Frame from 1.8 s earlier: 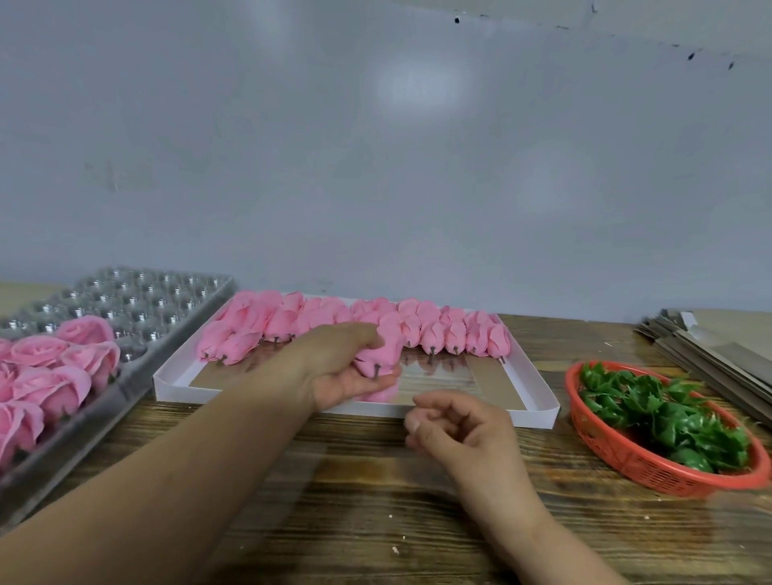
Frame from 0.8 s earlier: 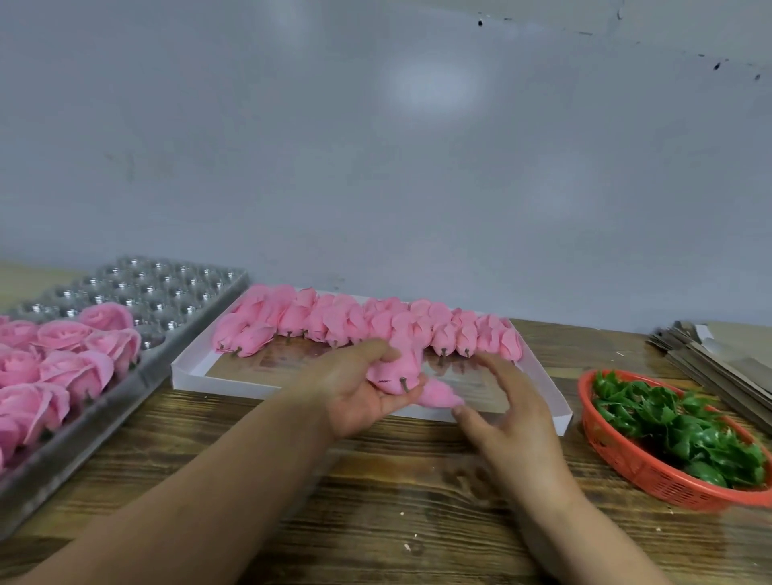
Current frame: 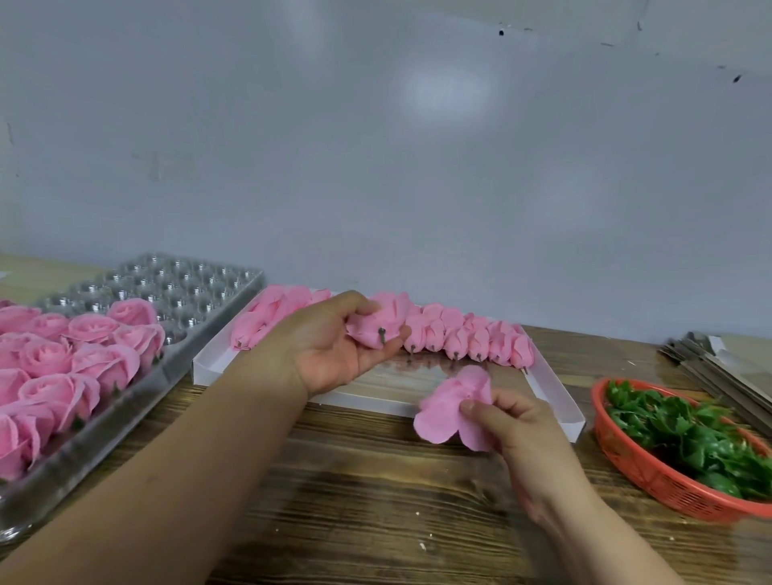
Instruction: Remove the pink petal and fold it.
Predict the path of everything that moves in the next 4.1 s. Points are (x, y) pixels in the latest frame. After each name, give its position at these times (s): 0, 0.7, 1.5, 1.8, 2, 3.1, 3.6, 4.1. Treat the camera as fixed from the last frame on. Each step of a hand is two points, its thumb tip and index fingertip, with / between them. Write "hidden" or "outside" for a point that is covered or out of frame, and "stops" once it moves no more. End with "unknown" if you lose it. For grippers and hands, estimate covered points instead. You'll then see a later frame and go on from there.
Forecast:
pink rose bud: (379, 322) (383, 324) (226, 217) (240, 224) (250, 228) (315, 237) (328, 241) (428, 338)
loose pink petal layer: (455, 409) (372, 458) hidden hidden hidden hidden hidden (204, 407)
loose pink petal layer: hidden (463, 394) (456, 394) (461, 387) (452, 388) hidden hidden (174, 378)
left hand: (384, 314)/(384, 311) (393, 324)/(394, 313) (230, 207)/(232, 206) (244, 211)/(246, 211) (254, 214)/(256, 215) (324, 225)/(324, 224) (336, 229)/(333, 226) (435, 332)/(429, 318)
right hand: (460, 405)/(455, 416) (382, 450)/(374, 443) (442, 384)/(477, 404) (466, 380)/(482, 396) (436, 401)/(453, 395) (217, 404)/(224, 401) unknown

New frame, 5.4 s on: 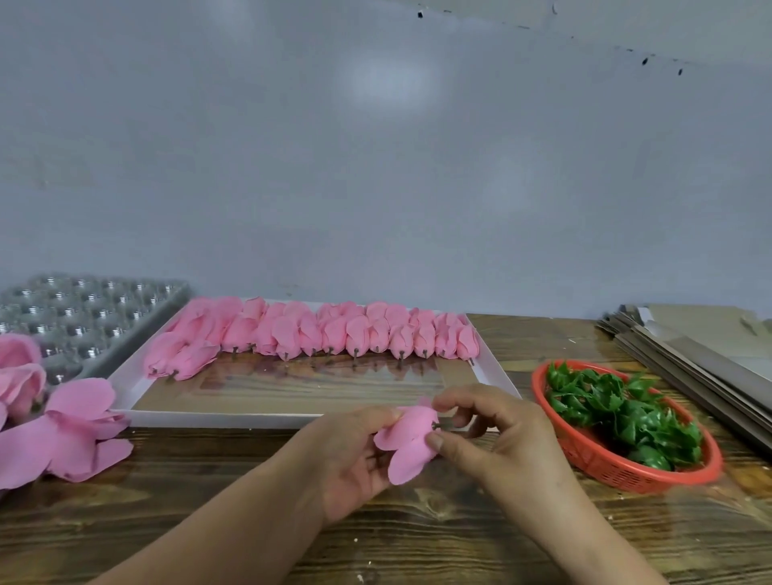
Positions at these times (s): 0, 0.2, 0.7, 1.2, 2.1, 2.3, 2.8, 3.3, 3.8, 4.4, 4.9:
pink rose bud: (409, 440) (410, 453) (427, 456) (421, 449) (423, 434) (442, 391) (399, 404) (394, 398) (400, 404) stops
left hand: (400, 420)/(413, 426) (400, 428)/(420, 433) (487, 488)/(443, 347) (440, 482)/(434, 466) (453, 478)/(454, 441) (501, 478)/(482, 416) (474, 438)/(465, 398) (421, 380)/(456, 397) (439, 370)/(436, 383) (433, 381)/(453, 395) (444, 394)/(459, 402)
right hand: (425, 441)/(426, 413) (418, 453)/(418, 427) (430, 469)/(428, 452) (419, 459)/(433, 440) (433, 444)/(427, 418) (459, 410)/(460, 390) (429, 419)/(400, 406) (390, 447)/(399, 412) (399, 450)/(398, 458) (388, 452)/(386, 423) (375, 460)/(384, 425)

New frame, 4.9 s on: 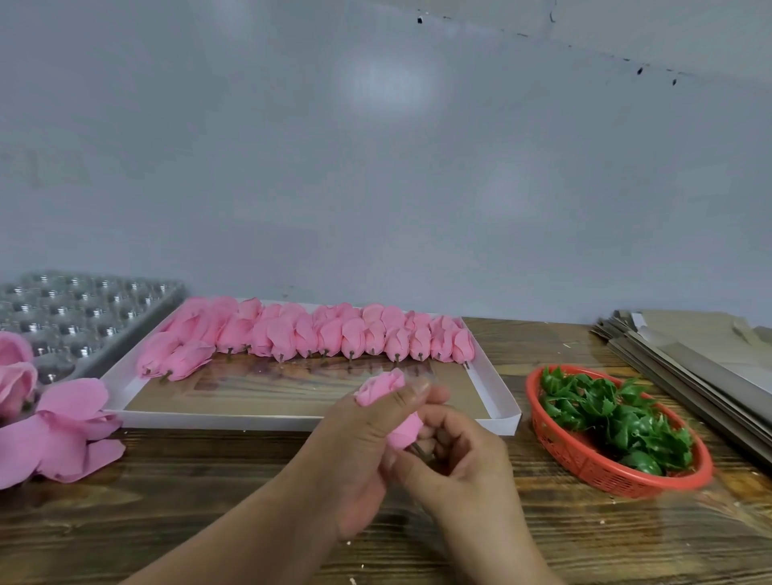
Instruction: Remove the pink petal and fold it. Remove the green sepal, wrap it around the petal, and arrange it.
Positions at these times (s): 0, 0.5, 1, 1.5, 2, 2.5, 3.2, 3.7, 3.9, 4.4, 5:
pink rose bud: (391, 406) (390, 404) (400, 406) (393, 398) (396, 397) (390, 416) (392, 425) (388, 427) stops
left hand: (439, 396)/(454, 405) (431, 375)/(452, 402) (434, 366)/(446, 399) (446, 424)/(466, 408) (442, 380)/(456, 413) (414, 369)/(441, 425) (421, 378)/(425, 443) (414, 373)/(413, 435) (410, 374)/(410, 431) (407, 372)/(410, 429) (404, 369)/(409, 425)
right hand: (369, 462)/(378, 427) (384, 459)/(387, 442) (384, 450)/(396, 414) (397, 439)/(372, 421) (385, 448)/(379, 438) (409, 447)/(387, 467) (590, 439)/(606, 449) (542, 422)/(543, 438) (556, 424)/(536, 431) (570, 429)/(558, 442) (583, 401)/(587, 412)

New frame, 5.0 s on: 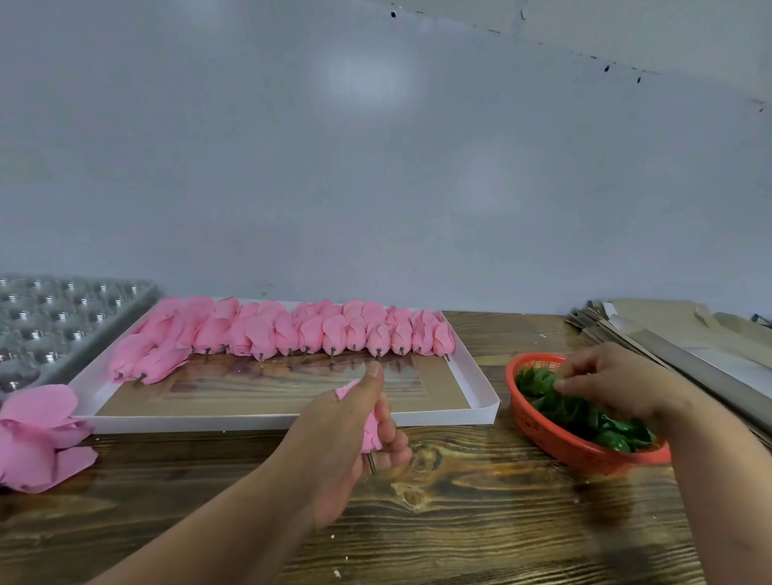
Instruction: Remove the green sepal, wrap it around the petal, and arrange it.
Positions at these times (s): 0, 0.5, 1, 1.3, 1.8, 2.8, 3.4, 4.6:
pink rose bud: (365, 422) (354, 409) (333, 387) (340, 386) (354, 395) (357, 395) (361, 406) (362, 414)
green plastic sepal: hidden (481, 362) (375, 421) (367, 433) (377, 425) (372, 428) (383, 429) (386, 427)
left hand: (384, 363)/(389, 417) (362, 350)/(374, 397) (317, 330)/(350, 371) (336, 336)/(368, 380) (356, 348)/(382, 396) (356, 349)/(386, 400) (369, 366)/(398, 409) (386, 384)/(372, 400)
right hand: (557, 387)/(560, 398) (475, 376)/(480, 361) (366, 448)/(357, 417) (357, 456)/(351, 428) (358, 451)/(354, 398) (362, 437)/(368, 426) (379, 428)/(362, 410) (370, 440)/(366, 426)

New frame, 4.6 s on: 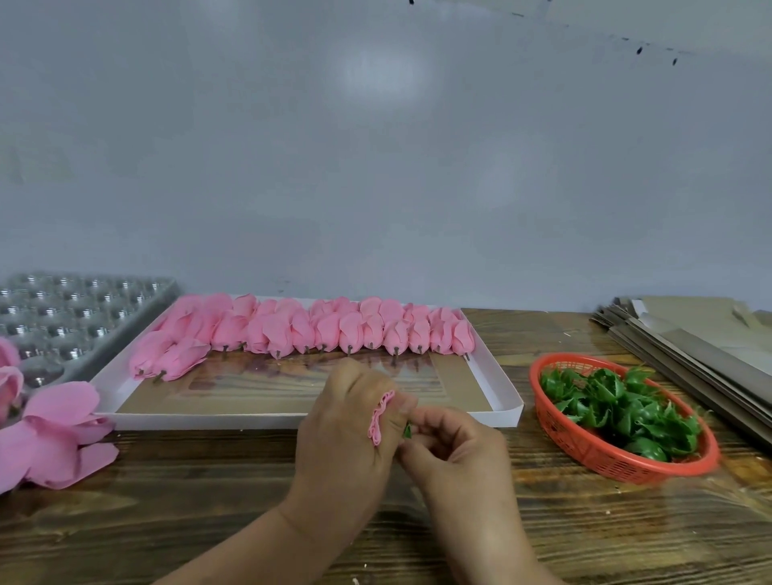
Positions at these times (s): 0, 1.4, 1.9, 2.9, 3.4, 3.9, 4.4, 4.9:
green plastic sepal: (407, 431) (388, 418) (389, 427) (404, 418) (391, 420) (401, 416) (391, 434) (402, 428)
left hand: (406, 386)/(391, 402) (359, 359)/(395, 385) (371, 369)/(421, 402) (383, 367)/(429, 386) (368, 356)/(422, 379) (377, 359)/(448, 386) (383, 370)/(419, 394) (375, 357)/(440, 399)
right hand: (389, 444)/(386, 429) (375, 448)/(373, 391) (374, 462)/(369, 394) (372, 447)/(371, 420) (385, 450)/(382, 409) (385, 428)/(403, 387) (382, 449)/(386, 408) (384, 433)/(383, 401)

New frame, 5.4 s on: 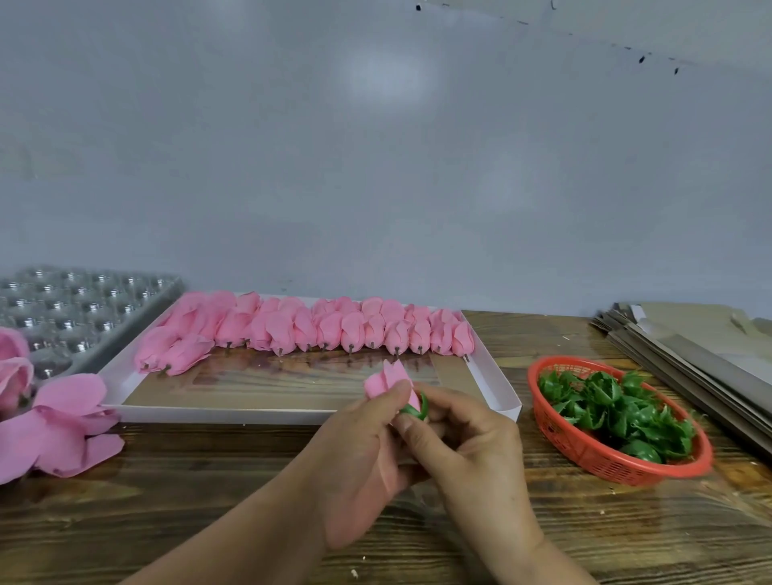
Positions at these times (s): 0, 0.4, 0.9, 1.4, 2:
pink rose bud: (392, 387) (391, 389) (389, 397) (386, 394) (381, 401)
green plastic sepal: (415, 409) (414, 411) (409, 412) (406, 406) (389, 416)
left hand: (413, 385)/(454, 398) (425, 394)/(438, 393) (393, 381)/(437, 393) (406, 383)/(437, 396) (397, 387)/(422, 394)
right hand: (392, 425)/(390, 396) (398, 423)/(395, 393) (395, 420)/(412, 393) (397, 415)/(413, 392) (391, 423)/(385, 391)

